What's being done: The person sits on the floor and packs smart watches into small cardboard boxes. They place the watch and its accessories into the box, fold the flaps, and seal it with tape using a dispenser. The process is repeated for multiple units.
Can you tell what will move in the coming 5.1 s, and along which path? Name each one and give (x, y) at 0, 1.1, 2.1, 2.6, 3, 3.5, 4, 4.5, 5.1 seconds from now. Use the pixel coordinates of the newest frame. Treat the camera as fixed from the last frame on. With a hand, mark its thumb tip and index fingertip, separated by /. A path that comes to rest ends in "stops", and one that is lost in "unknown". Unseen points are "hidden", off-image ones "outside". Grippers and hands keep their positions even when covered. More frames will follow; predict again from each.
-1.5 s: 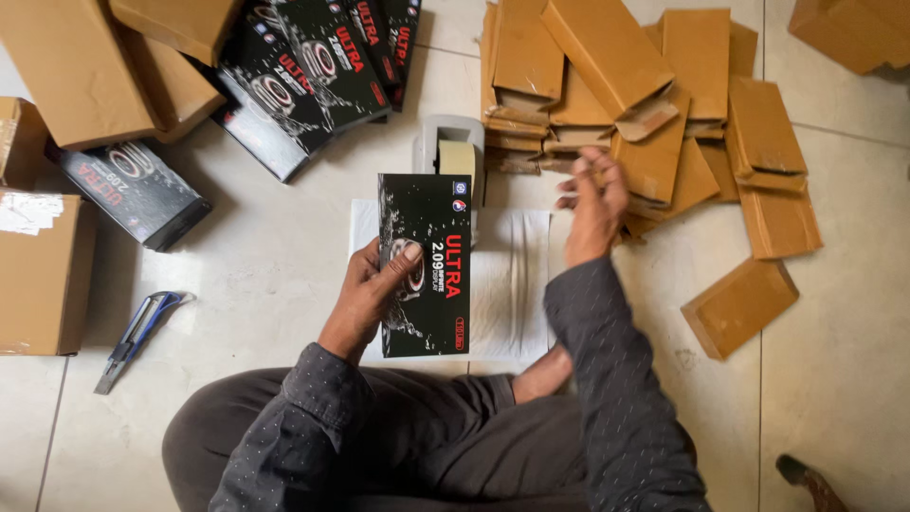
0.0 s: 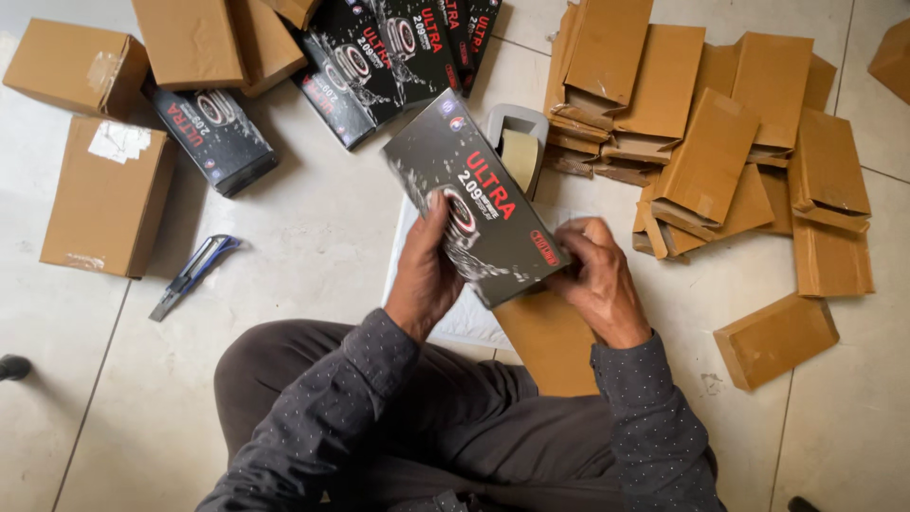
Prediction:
black ULTRA smart watch box: (475, 199) (488, 214) (526, 240) (525, 261) (503, 268) (506, 265) (509, 260) (524, 264) (494, 246)
small brown cardboard box: (552, 336) (558, 333) (561, 330) (528, 275) (510, 284) (509, 288) (511, 287) (503, 291) (495, 281)
left hand: (434, 201)/(470, 194) (483, 230)/(486, 218) (533, 277)/(511, 237) (510, 259)/(493, 218) (485, 249)/(486, 245) (493, 248)/(491, 245) (497, 252)/(492, 261) (538, 315)/(475, 233) (532, 305)/(464, 221)
right hand: (550, 272)/(555, 243) (556, 253)/(547, 256) (572, 244)/(557, 244) (574, 239)/(564, 234) (524, 262)/(532, 236) (528, 260)/(531, 238) (531, 276)/(533, 250) (546, 259)/(546, 238) (509, 268)/(504, 241)

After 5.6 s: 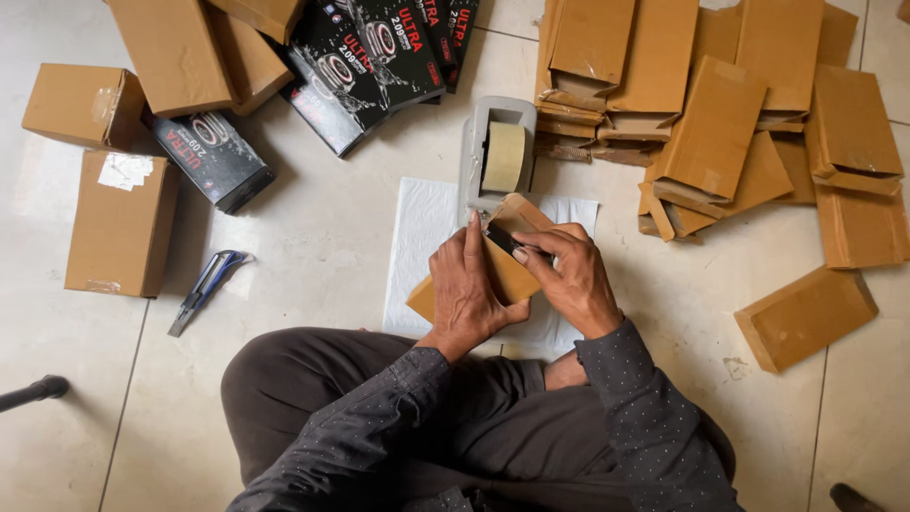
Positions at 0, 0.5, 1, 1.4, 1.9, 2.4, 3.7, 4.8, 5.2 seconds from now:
black ULTRA smart watch box: (505, 240) (534, 243) hidden hidden hidden hidden hidden hidden hidden
small brown cardboard box: (491, 276) (485, 276) (491, 264) (497, 297) (497, 295) (496, 297) (489, 299) (487, 327) (491, 325)
left hand: (527, 299)/(469, 215) (518, 307)/(478, 212) (531, 280)/(455, 208) (525, 274)/(487, 221) (487, 228)/(480, 239) (486, 226)/(473, 211) (495, 257)/(490, 232) (493, 273)/(490, 249) (493, 271)/(491, 248)
right hand: (521, 257)/(520, 238) (560, 232)/(556, 216) (510, 265)/(499, 232) (512, 245)/(503, 227) (550, 232)/(537, 235) (538, 230)/(529, 228) (503, 256)/(509, 240) (513, 202)/(518, 206) (517, 240)/(517, 244)

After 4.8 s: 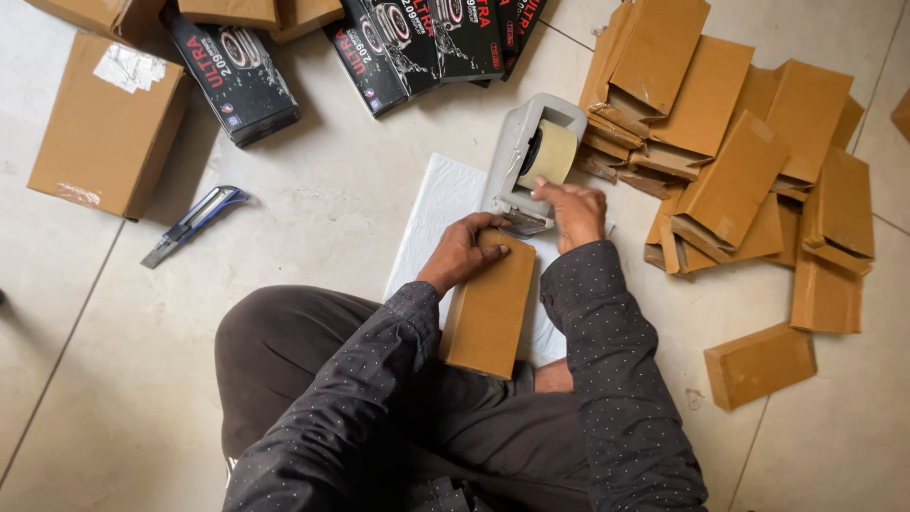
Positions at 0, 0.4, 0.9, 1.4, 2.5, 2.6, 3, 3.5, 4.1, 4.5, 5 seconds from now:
small brown cardboard box: (488, 304) (489, 302) (484, 309) (536, 289) (543, 262) (546, 259) (551, 265) (552, 269) (556, 269) (565, 267) (564, 273)
left hand: (504, 251)/(504, 227) (501, 249)/(503, 226) (494, 255)/(485, 232) (540, 276)/(531, 245) (545, 279)/(529, 255) (543, 278)/(532, 252) (546, 285)/(536, 260) (544, 289)/(538, 262) (546, 289)/(541, 260) (546, 291)/(588, 254) (533, 294)/(578, 249)
right hand: (537, 184)/(539, 189) (535, 223)/(531, 227) (517, 230)/(510, 242) (605, 257)/(596, 250) (566, 283)/(609, 243) (564, 284)/(607, 246) (563, 288)/(629, 236) (567, 293)/(657, 245) (559, 280)/(634, 247) (554, 282)/(622, 248) (544, 288)/(605, 251)

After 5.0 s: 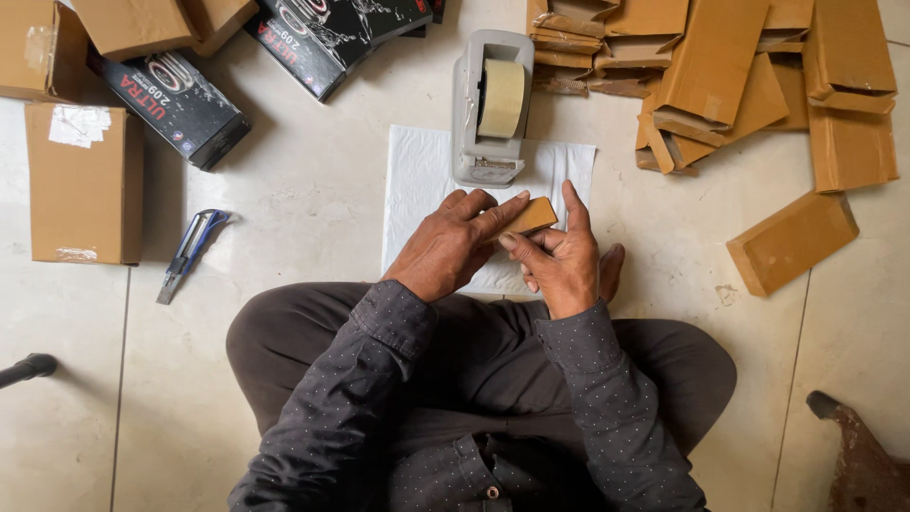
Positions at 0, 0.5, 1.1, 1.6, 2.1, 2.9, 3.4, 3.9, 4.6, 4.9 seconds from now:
small brown cardboard box: (523, 220) (524, 225) (527, 219) (524, 233) (516, 238) (493, 245) (494, 256) (502, 259) (484, 251) (482, 240)
left hand: (496, 250)/(525, 193) (486, 256)/(530, 193) (479, 283)/(518, 200) (512, 262)/(527, 212) (478, 237)/(445, 221) (434, 213)/(434, 210) (453, 215)/(444, 209) (448, 210)/(448, 212) (438, 204)/(435, 206) (443, 205)/(424, 184)
right hand: (508, 241)/(568, 186) (503, 249)/(563, 188) (499, 244)/(551, 176) (499, 234)/(523, 215) (575, 234)/(565, 240) (553, 230)/(552, 213) (559, 222)/(549, 229) (568, 218)/(552, 226) (536, 215)/(537, 212) (529, 210)/(545, 205)

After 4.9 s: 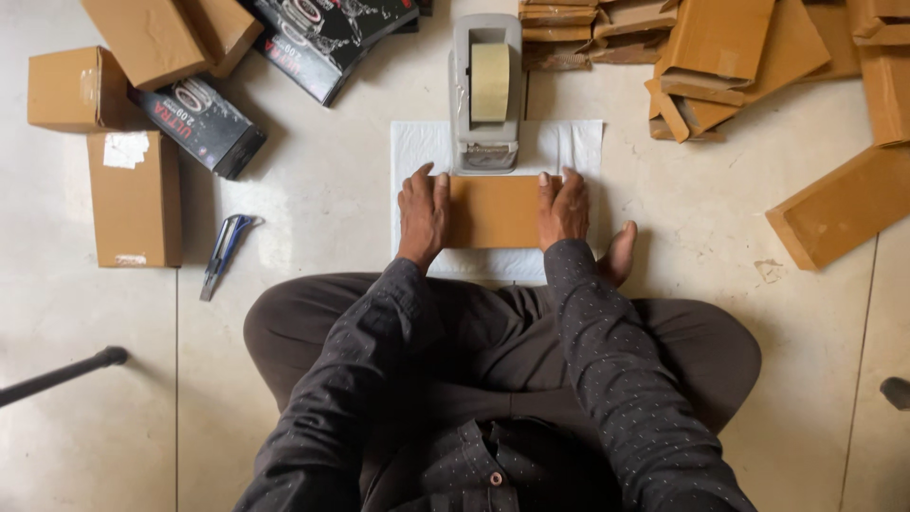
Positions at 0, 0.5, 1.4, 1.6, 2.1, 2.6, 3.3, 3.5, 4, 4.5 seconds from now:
left hand: (445, 179)/(430, 162) (476, 200)/(431, 174) (477, 189)/(437, 181) (472, 187)/(443, 186) (416, 177)/(428, 183) (467, 214)/(409, 193) (404, 186)/(414, 188) (408, 187)/(425, 189) (404, 190)/(424, 191) (486, 206)/(425, 198)
right hand: (544, 177)/(566, 170) (505, 187)/(539, 165) (496, 193)/(533, 176) (517, 185)/(532, 173) (566, 178)/(545, 183) (490, 211)/(549, 181) (547, 182)/(570, 183) (542, 178)/(554, 186) (537, 177)/(557, 191) (496, 187)/(551, 177)

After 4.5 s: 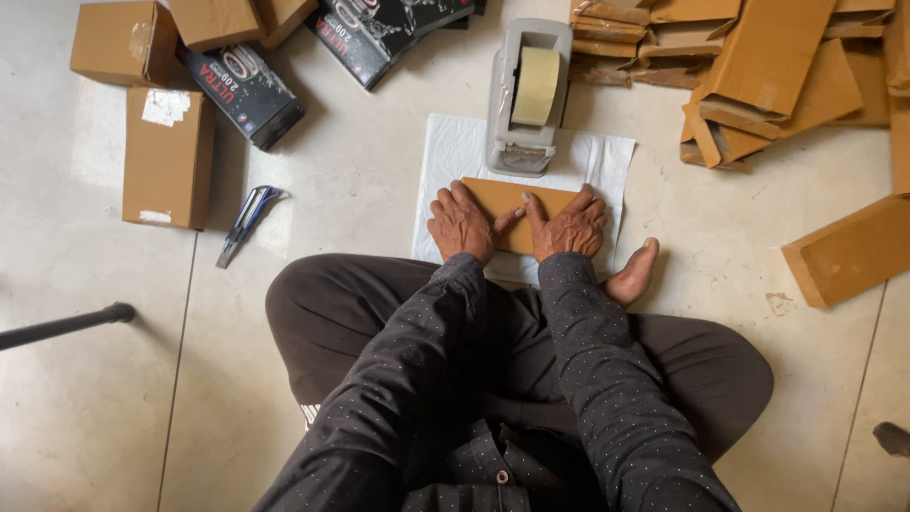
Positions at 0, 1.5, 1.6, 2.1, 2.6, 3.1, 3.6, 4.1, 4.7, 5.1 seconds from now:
small brown cardboard box: (515, 218) (525, 205) (522, 211) (514, 213) (522, 218) (518, 210) (520, 204) (527, 203) (528, 213) (528, 201)
left hand: (521, 211)/(461, 196) (453, 171)/(459, 179) (443, 175)/(460, 179) (437, 190)/(440, 183) (423, 182)/(454, 194) (481, 181)/(468, 164) (507, 182)/(471, 163) (510, 185)/(466, 168) (514, 184)/(471, 169) (518, 187)/(462, 156)
right hand: (532, 195)/(587, 192) (608, 188)/(590, 187) (599, 193)/(586, 174) (547, 203)/(583, 181) (465, 230)/(465, 189) (524, 205)/(571, 170) (538, 194)/(569, 170) (543, 196)/(582, 176) (555, 187)/(589, 173) (543, 192)/(598, 174)

